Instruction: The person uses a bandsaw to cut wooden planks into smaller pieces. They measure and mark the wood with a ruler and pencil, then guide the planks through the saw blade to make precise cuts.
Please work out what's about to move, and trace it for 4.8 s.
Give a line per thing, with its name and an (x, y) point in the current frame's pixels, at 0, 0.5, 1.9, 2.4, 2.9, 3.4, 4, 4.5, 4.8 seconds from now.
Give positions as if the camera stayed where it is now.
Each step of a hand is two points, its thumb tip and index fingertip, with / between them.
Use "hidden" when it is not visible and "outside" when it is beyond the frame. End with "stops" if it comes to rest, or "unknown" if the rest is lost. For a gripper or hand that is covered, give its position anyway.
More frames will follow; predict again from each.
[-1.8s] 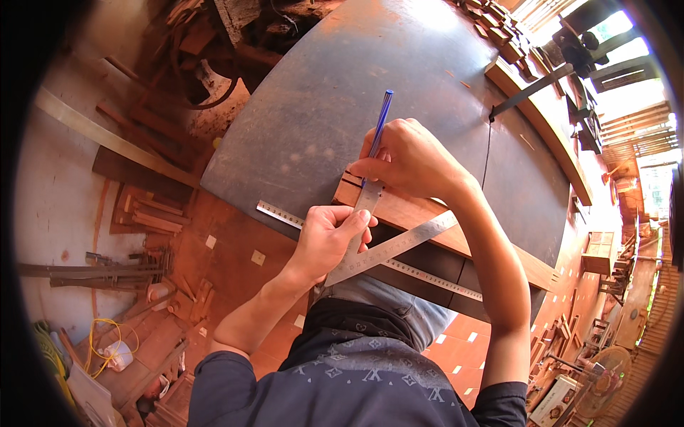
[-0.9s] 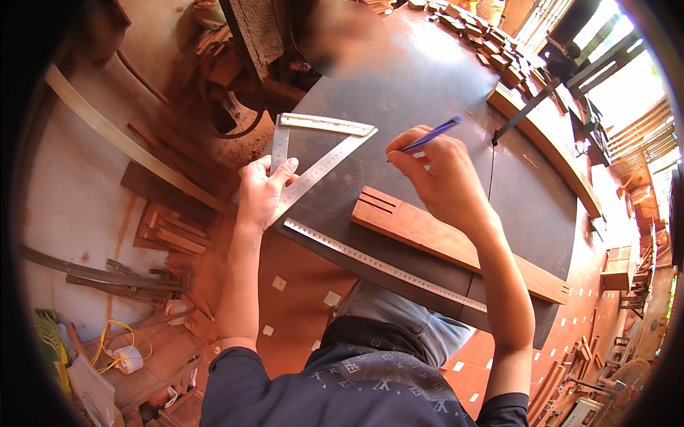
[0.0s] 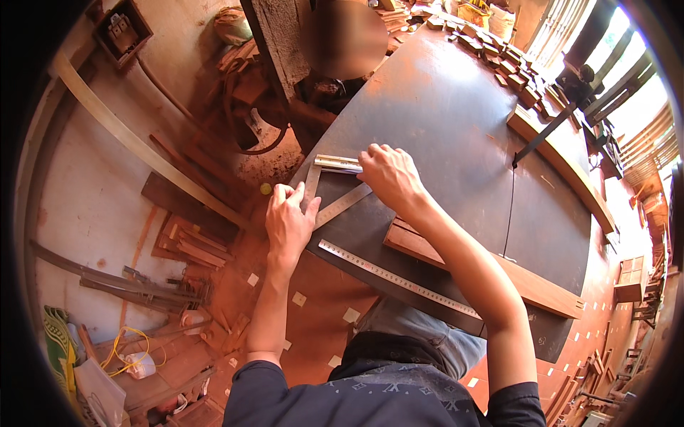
wooden plank with slotted ends: (497, 272) (497, 272) (589, 329) (538, 321) (531, 306) (558, 246) (561, 221) (560, 203) (558, 201)
left hand: (317, 202)/(299, 185) (379, 257)/(380, 214) (476, 357)/(487, 351) (470, 270)/(490, 247) (445, 272)/(449, 259) (480, 211)/(488, 202) (487, 182)/(486, 178) (489, 166)/(487, 164) (489, 166)/(486, 164)
right hand: (362, 174)/(368, 169) (491, 270)/(505, 246) (569, 348)/(573, 338) (541, 359)/(554, 328) (543, 333)/(544, 307) (572, 269)/(573, 245) (542, 231)/(564, 218) (544, 216)/(567, 201) (544, 215)/(566, 202)

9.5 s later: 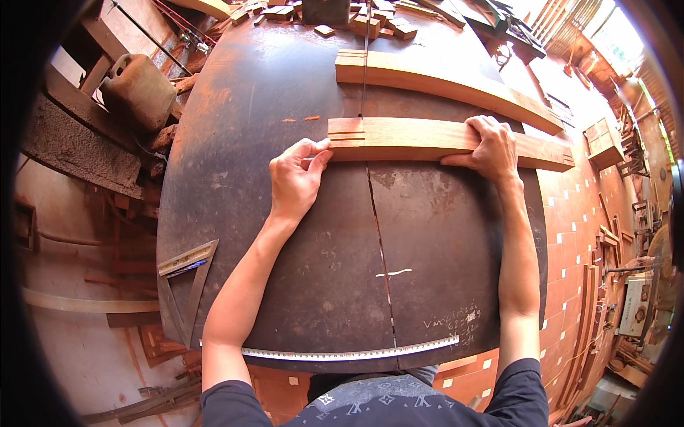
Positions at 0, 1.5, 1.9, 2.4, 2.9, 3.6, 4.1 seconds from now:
left hand: (327, 149)/(325, 149) (327, 146)/(325, 142) (325, 145)/(324, 144) (327, 142)/(325, 140) (325, 140)/(325, 139) (327, 142)/(325, 143) (327, 139)/(326, 131)

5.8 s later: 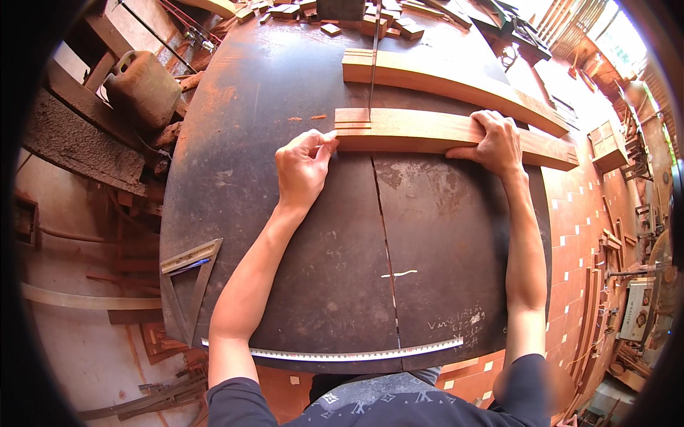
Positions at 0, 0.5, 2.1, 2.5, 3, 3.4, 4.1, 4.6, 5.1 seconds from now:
wooden plank with slotted ends: (452, 132) (452, 130) (462, 134) (462, 129) (464, 128) (467, 129) (469, 138) (483, 168) (482, 168)
thick wooden offcut block: hidden hidden (351, 114) (351, 114) (351, 114) (351, 114) (349, 116) (353, 116) (307, 83)
thin wooden offcut: hidden hidden hidden hidden hidden hidden (341, 131) (350, 139) (278, 97)
left hand: (332, 139)/(329, 142) (334, 138)/(330, 139) (351, 137)/(347, 140) (351, 131)/(340, 137) (351, 131)/(337, 137) (351, 129)/(334, 139) (329, 127)/(332, 94) (348, 142)/(349, 93) (282, 93)/(260, 76)
right hand: (447, 155)/(474, 121) (447, 153)/(473, 119) (461, 155)/(484, 120) (460, 150)/(483, 116) (459, 150)/(483, 115) (457, 148)/(482, 115) (456, 156)/(478, 124) (470, 189)/(498, 156) (467, 188)/(496, 156)

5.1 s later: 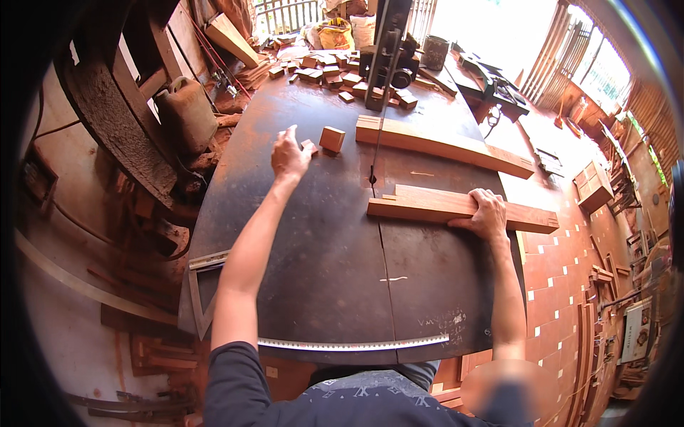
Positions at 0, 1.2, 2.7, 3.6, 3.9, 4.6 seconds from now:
wooden plank with slotted ends: (461, 208) (309, 205) (308, 182) stops
left hand: (312, 144)/(296, 128) (259, 213)/(258, 184) (283, 200)/(273, 171) stops
right hand: (449, 224)/(472, 199) (412, 227)/(410, 217) (399, 206)/(401, 203) stops

